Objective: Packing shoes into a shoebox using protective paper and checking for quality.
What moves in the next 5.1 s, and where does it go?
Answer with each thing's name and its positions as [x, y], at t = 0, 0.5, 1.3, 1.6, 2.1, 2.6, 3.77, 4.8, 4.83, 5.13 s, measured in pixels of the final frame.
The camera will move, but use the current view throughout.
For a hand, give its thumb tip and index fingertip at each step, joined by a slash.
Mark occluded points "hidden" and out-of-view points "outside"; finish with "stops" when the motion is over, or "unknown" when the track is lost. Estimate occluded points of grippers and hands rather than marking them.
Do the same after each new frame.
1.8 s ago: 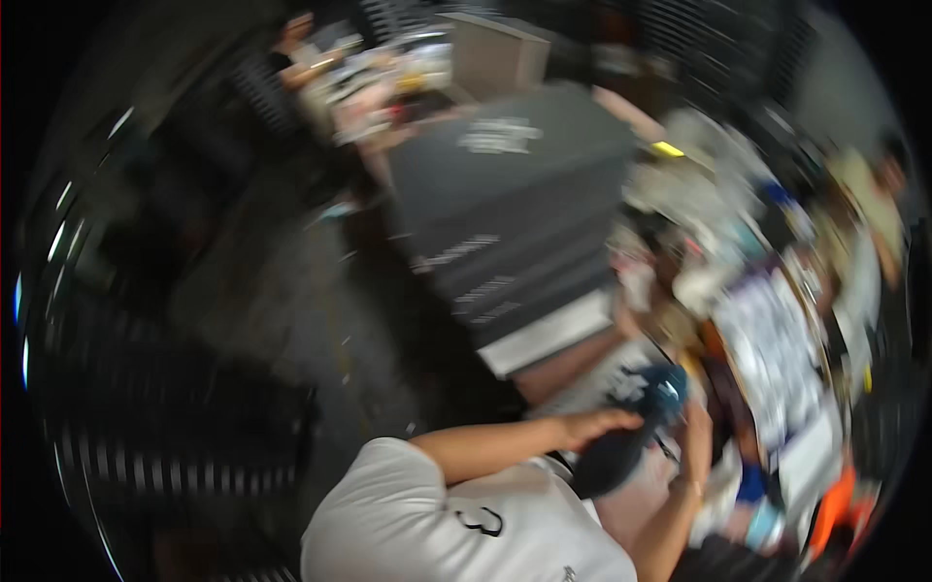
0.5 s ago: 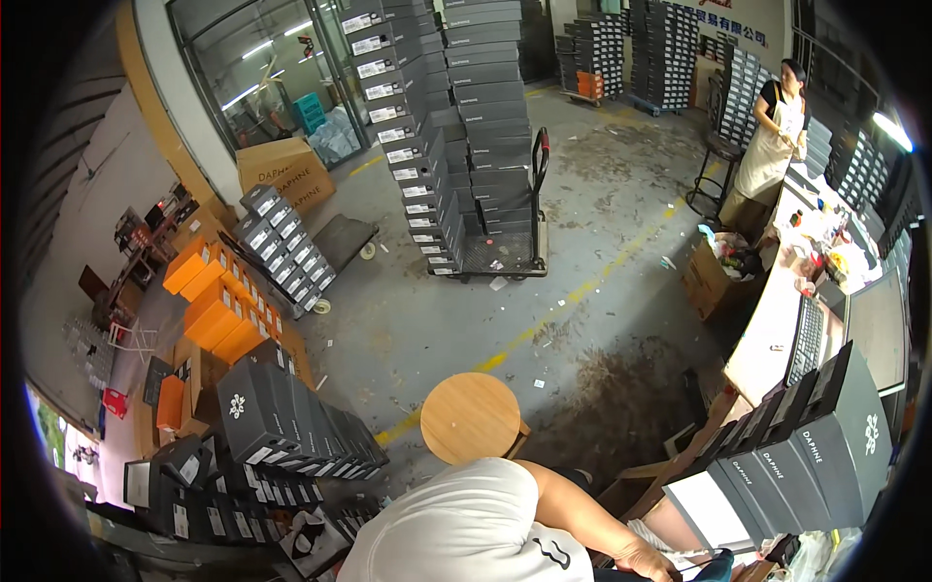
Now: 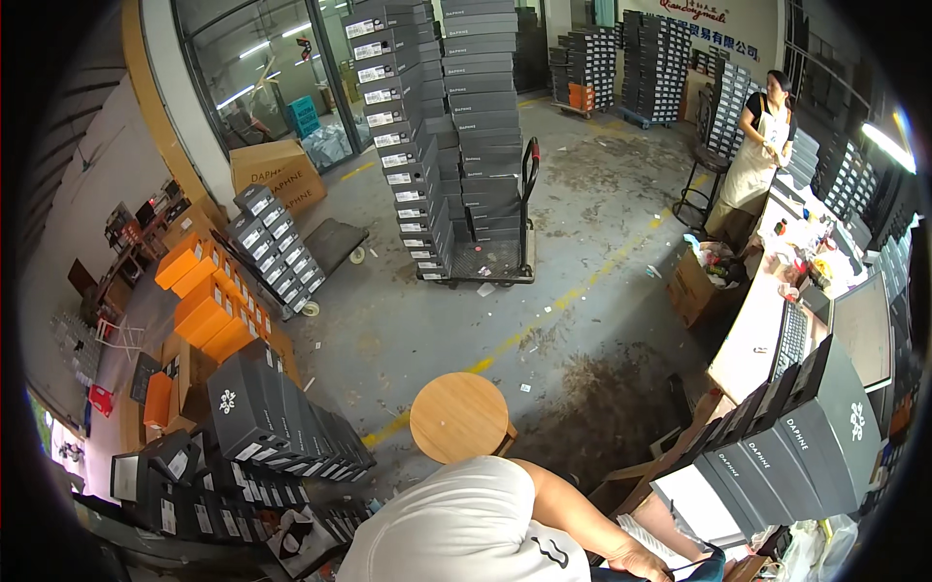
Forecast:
teal high-heeled shoe: [696, 570] [691, 575] [663, 561] [663, 572] [647, 578] [651, 565] [701, 553] stops
black oval sponge: hidden hidden outside outside [667, 581] [630, 568] outside stops
left hand: outside outside [704, 541]/[679, 570] [705, 559]/outside [684, 569]/outside [681, 555]/[661, 577] [679, 580]/outside outside outside outside
right hand: [714, 531]/[723, 522] [708, 545]/[723, 535] outside outside outside outside outside outside outside outside

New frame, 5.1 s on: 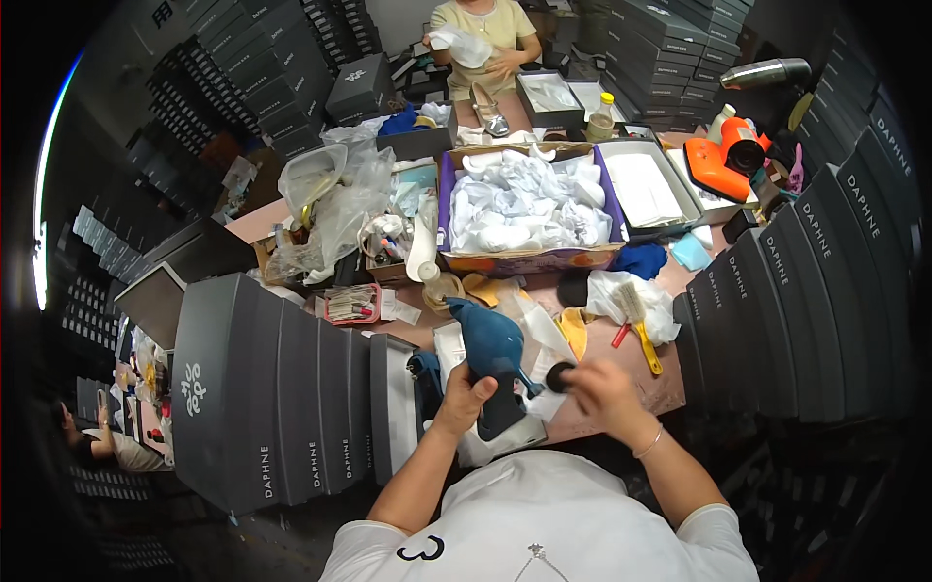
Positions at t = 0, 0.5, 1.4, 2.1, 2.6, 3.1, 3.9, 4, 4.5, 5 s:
teal high-heeled shoe: [495, 356] [586, 349] [443, 484] [586, 449] [662, 448] [571, 515] [503, 443] [503, 431] [518, 411] [507, 463]
black oval sponge: [561, 377] [615, 308] stops
white translucent shoe bag: hidden [473, 387] [473, 387] [493, 409] [467, 363] [493, 330] [469, 338] [467, 334] [464, 324] [476, 350]
left hand: [489, 379]/[502, 360] [547, 399]/[532, 346] [424, 445]/[449, 439] [470, 397]/[469, 378] [445, 340]/[444, 331] [466, 338]/[462, 325] [465, 397]/[482, 379] [458, 377]/[472, 361] [477, 364]/[488, 345] [479, 404]/[482, 383]
right hand: [572, 391]/[569, 377] [558, 390]/[555, 343] [462, 491]/[458, 456] [591, 498]/[596, 467] [659, 488]/[645, 465] [630, 524]/[600, 485] [604, 443]/[561, 436] [605, 432]/[565, 426] [610, 404]/[567, 401] [563, 445]/[549, 437]

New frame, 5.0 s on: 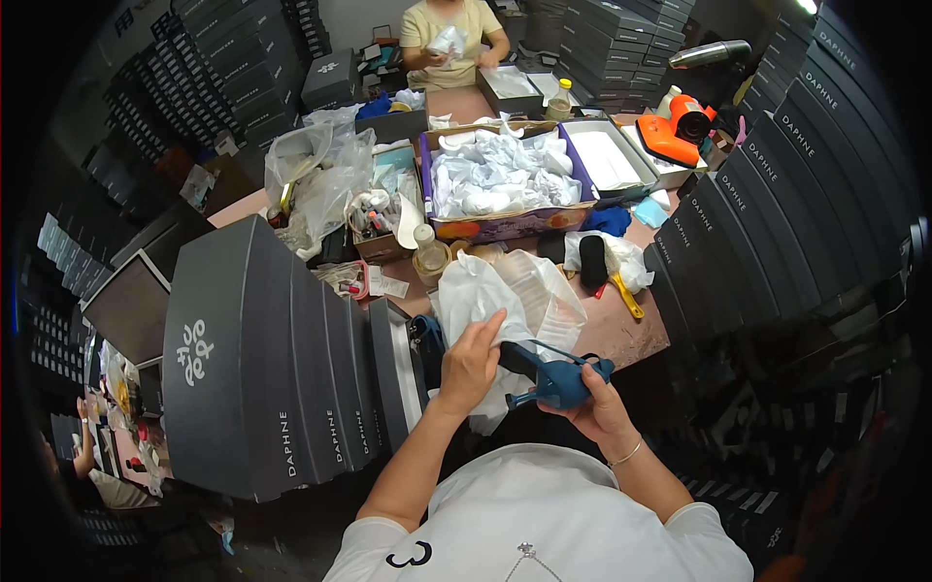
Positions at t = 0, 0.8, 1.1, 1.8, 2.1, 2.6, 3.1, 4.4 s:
teal high-heeled shoe: [550, 374] [507, 364] [510, 328] [513, 300] [629, 327] [486, 333] [472, 359] hidden
white translucent shoe bag: [478, 303] [507, 363] [514, 338] [523, 325] [632, 324] [484, 342] [474, 365] hidden
white protective paper sheet: [543, 297] [543, 297] [543, 297] [543, 297] [543, 297] [543, 297] [543, 297] [518, 363]
left hand: [494, 348]/[495, 324] [522, 429]/[538, 418] [538, 454]/[543, 421] [489, 332]/[460, 305] [620, 393]/[563, 329] [481, 431]/[491, 445] [483, 426]/[477, 426] [505, 390]/[502, 372]
right hand: [585, 366]/[567, 366] [501, 394]/[507, 355] [491, 380]/[496, 336] [579, 424]/[567, 386] [682, 366]/[637, 335] [493, 370]/[488, 356] [477, 336]/[472, 327] [637, 284]/[634, 277]

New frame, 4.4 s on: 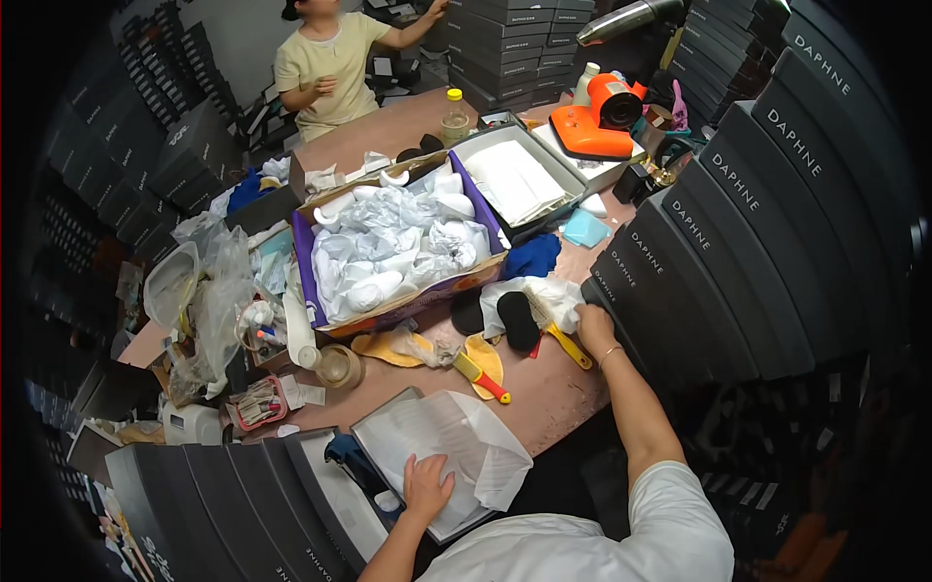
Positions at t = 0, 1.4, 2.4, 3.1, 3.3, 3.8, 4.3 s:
teal high-heeled shoe: [361, 474] [362, 483] [391, 511] [409, 500] [419, 506] [475, 444] [470, 511]
white translucent shoe bag: [550, 301] [481, 540] [462, 527] [463, 551] [451, 554] [419, 524] [373, 421]
left hand: [452, 475]/[445, 458] [453, 554]/[451, 532] [427, 510]/[402, 489] [406, 511]/[443, 498] [399, 503]/[447, 497] [378, 515]/[373, 496] [345, 454]/[325, 435]
right hand: [579, 319]/[575, 310] [363, 422]/[351, 411] [485, 447]/[460, 437] outside/[438, 520] outside/[434, 542] [535, 499]/[510, 465] [569, 548]/[497, 529]

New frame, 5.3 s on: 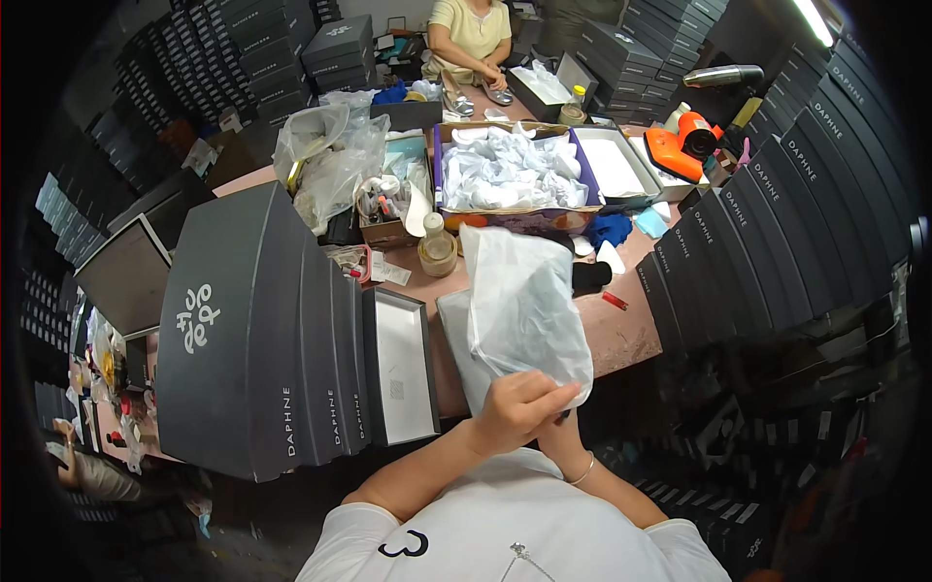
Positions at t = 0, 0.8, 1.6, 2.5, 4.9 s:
teal high-heeled shoe: [536, 327] [439, 312] [487, 347] [485, 348] hidden
white translucent shoe bag: [527, 317] [460, 346] [489, 347] [483, 350] hidden
gray shoebox base: [469, 342] [469, 342] [469, 342] [469, 342] [472, 369]
gray shoebox lid: [402, 365] [402, 365] [402, 365] [402, 365] [475, 358]
left hand: [554, 406]/[577, 386] [445, 391]/[432, 366] [509, 356]/[465, 335] [485, 338]/[465, 327] [446, 389]/[446, 384]
right hand: [534, 397]/[540, 369] [479, 451]/[467, 430] [535, 376]/[542, 332] [576, 315]/[560, 314] [499, 369]/[511, 329]

